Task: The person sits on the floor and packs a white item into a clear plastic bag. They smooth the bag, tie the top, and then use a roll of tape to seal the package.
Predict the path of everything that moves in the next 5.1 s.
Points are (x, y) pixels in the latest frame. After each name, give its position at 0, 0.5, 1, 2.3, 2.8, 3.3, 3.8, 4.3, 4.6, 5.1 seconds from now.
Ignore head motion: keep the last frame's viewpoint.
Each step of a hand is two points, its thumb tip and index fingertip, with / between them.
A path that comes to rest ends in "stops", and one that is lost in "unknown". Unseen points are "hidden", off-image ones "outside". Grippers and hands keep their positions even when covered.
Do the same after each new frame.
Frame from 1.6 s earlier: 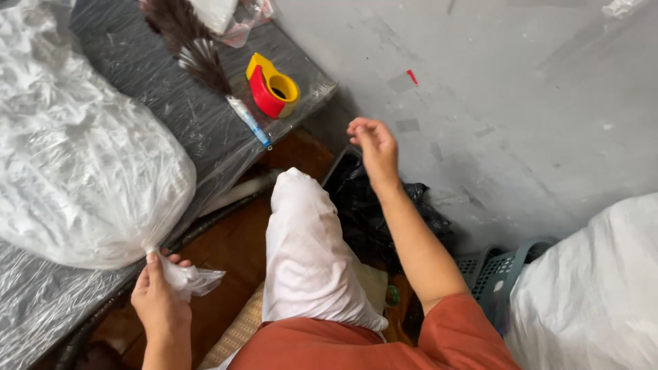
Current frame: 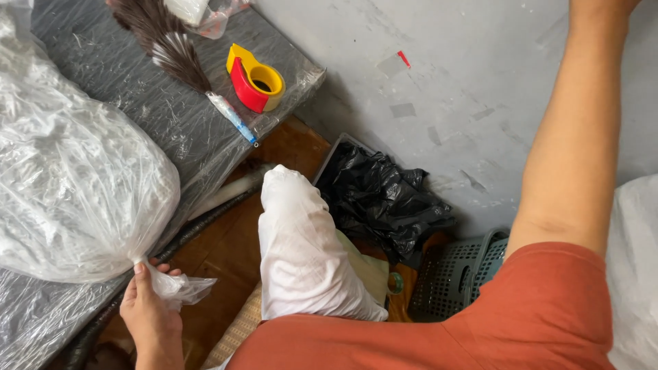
white pillow in clear plastic bag: (67, 170) (70, 171) (53, 167) (23, 196) (27, 194) (26, 196) (25, 195) (7, 200) outside (36, 196)
strip of clear tape: hidden hidden hidden (155, 252) (180, 237) (146, 267) (116, 293) (106, 314) (107, 284) (169, 256)
left hand: (137, 267)/(151, 262) (135, 266)/(149, 261) (140, 264)/(154, 258) (124, 264)/(161, 255) (126, 261)/(161, 254) (129, 268)/(162, 261) (133, 267)/(166, 261) (128, 264)/(159, 260) (133, 268)/(158, 262) (141, 269)/(161, 263)

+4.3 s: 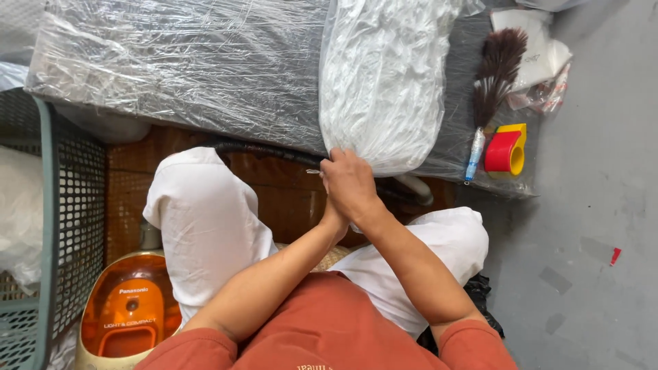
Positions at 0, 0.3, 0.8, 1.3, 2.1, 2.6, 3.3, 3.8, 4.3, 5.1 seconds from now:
white pillow in clear plastic bag: (386, 80) (395, 78) (393, 92) (389, 94) (390, 83) (398, 82) (397, 87) (404, 87) (405, 88) (423, 86)
strip of clear tape: (316, 172) (364, 168) (382, 192) (356, 181) (338, 171) (354, 177) (378, 186) hidden hidden hidden
left hand: (361, 168)/(368, 185) (361, 172)/(367, 185) (363, 178)/(368, 188) (358, 180)/(365, 191) (360, 178)/(365, 185) (360, 180)/(365, 186) (369, 185)/(372, 186) (371, 184)/(364, 192) (375, 183)/(362, 194) (388, 174)/(399, 160)
right hand: (323, 175)/(329, 173) (362, 166)/(362, 163) (387, 191)/(381, 191) (357, 178)/(356, 187) (343, 190)/(346, 172) (348, 179)/(348, 174) (387, 189)/(394, 177) (387, 192)/(383, 182) (379, 190)/(380, 180) (398, 179)/(403, 171)

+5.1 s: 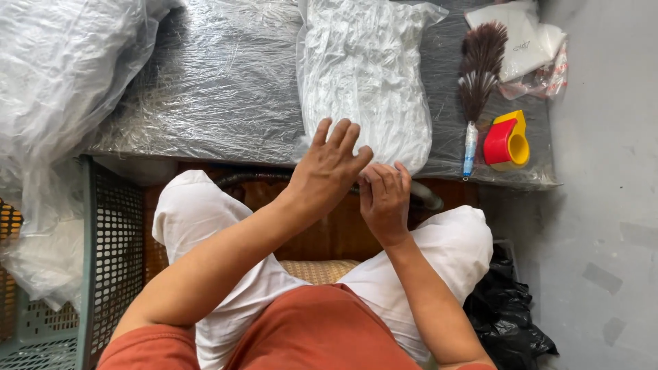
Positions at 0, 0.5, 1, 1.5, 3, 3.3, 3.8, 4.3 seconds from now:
white pillow in clear plastic bag: (364, 84) (362, 80) (354, 71) (341, 62) (345, 68) (349, 66) (351, 66) (337, 89)
left hand: (353, 172)/(358, 157) (352, 151)/(365, 130) (341, 145)/(352, 122) (344, 146)/(331, 119) (340, 149)/(337, 117) (350, 134)/(331, 103) (349, 134)/(357, 71) (346, 155)/(348, 113)
right hand: (360, 175)/(362, 166) (364, 162)/(370, 156) (350, 163)/(348, 138) (340, 147)/(343, 108) (359, 158)/(366, 102) (368, 143)/(364, 98) (369, 119)/(365, 92) (367, 167)/(366, 106)

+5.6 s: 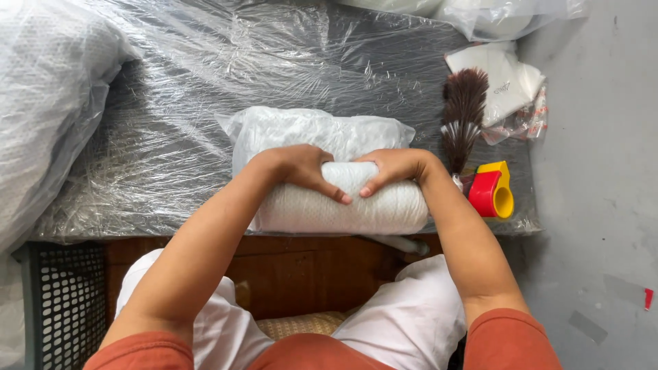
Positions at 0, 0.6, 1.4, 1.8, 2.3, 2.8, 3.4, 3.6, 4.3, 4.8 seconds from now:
white pillow in clear plastic bag: (329, 173) (327, 175) (325, 150) (331, 128) (326, 135) (333, 164) (331, 179) (326, 186) (325, 191) (320, 164)
left hand: (350, 204)/(328, 176) (352, 194)/(327, 171) (365, 139)/(327, 124) (362, 95)/(328, 86) (358, 107)/(323, 106) (353, 206)/(335, 121) (337, 233)/(341, 147) (332, 242)/(337, 165) (328, 242)/(331, 169) (326, 213)/(334, 148)
right hand: (363, 201)/(347, 173) (344, 234)/(346, 162) (356, 103)/(355, 110) (346, 85)/(351, 95) (338, 88)/(349, 108) (349, 146)/(360, 137) (338, 206)/(361, 145) (342, 209)/(353, 135) (354, 232)/(350, 171) (347, 204)/(348, 157)

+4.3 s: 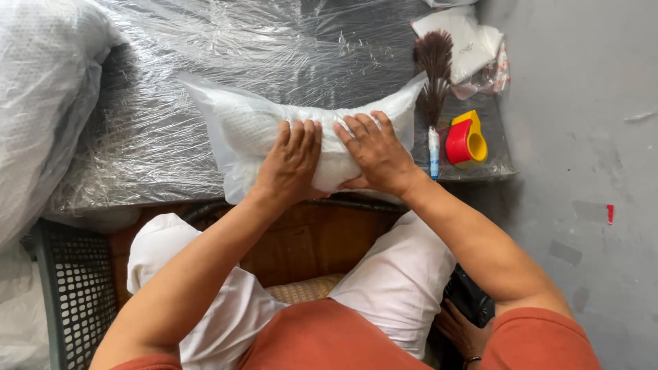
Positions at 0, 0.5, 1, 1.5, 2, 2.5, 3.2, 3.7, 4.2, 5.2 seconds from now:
white pillow in clear plastic bag: (314, 147) (306, 123) (310, 119) (310, 117) (310, 115) (313, 117) (313, 117) (305, 118) (296, 118) (310, 119)
red and yellow tape dispenser: (466, 139) (466, 139) (466, 139) (466, 139) (466, 139) (464, 134) (525, 39) (397, 49) (342, 82) (329, 120)
left hand: (321, 198)/(317, 124) (317, 174)/(318, 104) (323, 142)/(323, 108) (316, 137)/(333, 116) (316, 136)/(336, 116) (317, 135)/(335, 119) (311, 138)/(333, 118) (316, 137)/(330, 117) (319, 135)/(327, 116) (316, 131)/(315, 105)
right hand: (345, 186)/(336, 123) (336, 161)/(333, 110) (334, 145)/(338, 111) (332, 145)/(336, 114) (343, 161)/(358, 110) (449, 146)/(467, 144) (576, 18)/(559, 17) (440, 4)/(421, 19) (355, 39)/(360, 59) (330, 104)/(334, 116)

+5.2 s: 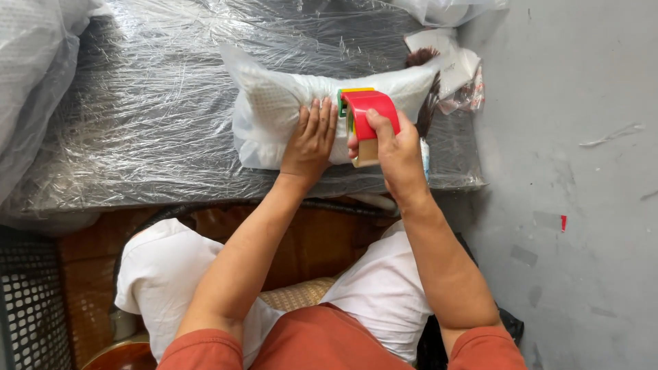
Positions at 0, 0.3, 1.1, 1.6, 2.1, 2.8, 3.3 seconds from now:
white pillow in clear plastic bag: (329, 118) (327, 117) (331, 127) (333, 130) (333, 130) (335, 132) (341, 140)
red and yellow tape dispenser: (368, 121) (366, 178) (363, 217) (353, 221) (482, 160) (471, 157) (471, 157)
left hand: (332, 131)/(336, 105) (329, 128)/(334, 104) (330, 174)/(336, 111) (344, 180)/(341, 117) (338, 178)/(342, 116) (336, 180)/(340, 122) (342, 183)/(340, 123)
right hand: (370, 107)/(367, 118) (374, 183)/(367, 186) (367, 231)/(358, 224) (354, 221)/(347, 219) (460, 178)/(475, 174) (365, 124)/(366, 98) (337, 112)/(345, 108)

